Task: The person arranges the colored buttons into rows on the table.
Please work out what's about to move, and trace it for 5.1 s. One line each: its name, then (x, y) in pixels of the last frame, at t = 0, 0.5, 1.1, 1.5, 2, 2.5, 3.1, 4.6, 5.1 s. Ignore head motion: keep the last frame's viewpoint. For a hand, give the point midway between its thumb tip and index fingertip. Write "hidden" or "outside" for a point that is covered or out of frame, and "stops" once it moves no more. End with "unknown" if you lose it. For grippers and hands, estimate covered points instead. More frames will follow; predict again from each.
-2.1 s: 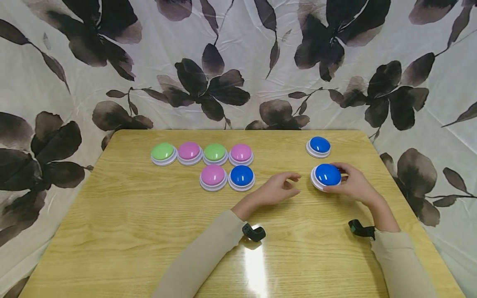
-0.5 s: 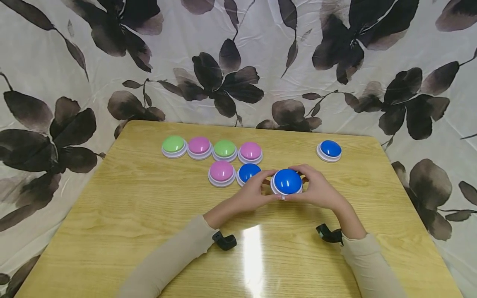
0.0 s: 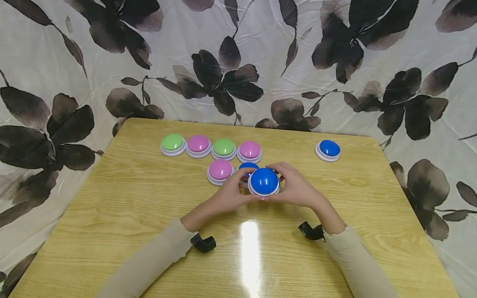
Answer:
blue button with white base: (264, 183) (239, 181) (217, 173) (203, 168) (193, 165) (188, 163) (189, 165) (193, 168) (193, 168)
left hand: (252, 182) (229, 181) (207, 173) (193, 168) (184, 166) (181, 163) (182, 164) (185, 168) (185, 168)
right hand: (257, 183) (235, 181) (211, 172) (198, 168) (188, 164) (186, 161) (186, 164) (191, 166) (191, 166)

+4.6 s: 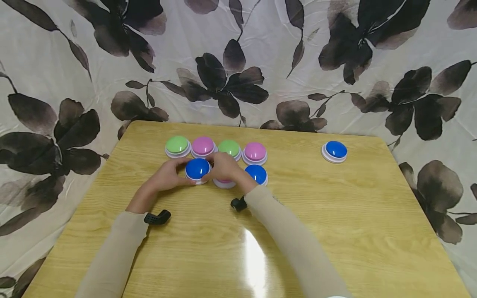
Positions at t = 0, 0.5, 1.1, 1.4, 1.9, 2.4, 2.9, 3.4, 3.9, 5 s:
left hand: (191, 171) (190, 171) (190, 170) (192, 170) (192, 170) (186, 165) (194, 163) (208, 164) (223, 159) (258, 158)
right hand: (197, 169) (196, 169) (196, 168) (197, 168) (199, 164) (244, 139) (291, 136) (314, 134) (328, 137) (329, 150)

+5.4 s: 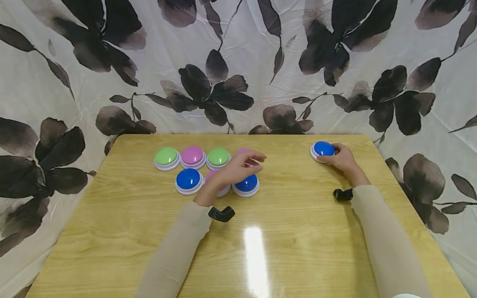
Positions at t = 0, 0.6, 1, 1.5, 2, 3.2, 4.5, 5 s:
blue button with white base: (323, 151) (321, 151) (317, 152) (310, 156) (305, 164) (263, 189) (192, 198) (168, 189)
left hand: (257, 162) (272, 162) (276, 161) (280, 158) (283, 164) (252, 185) (184, 196) (161, 189)
right hand: (315, 150) (312, 150) (310, 151) (302, 157) (297, 163) (259, 188) (189, 196) (166, 189)

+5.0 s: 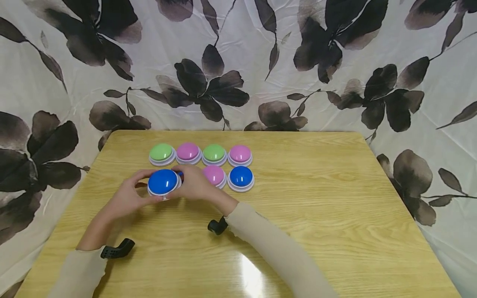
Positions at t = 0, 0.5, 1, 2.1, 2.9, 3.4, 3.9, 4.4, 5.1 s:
blue button with white base: (164, 184) (156, 175) (156, 171) (155, 172) stops
left hand: (157, 184) (148, 175) (148, 171) (146, 172) (148, 174) stops
right hand: (161, 184) (154, 174) (155, 170) (154, 171) stops

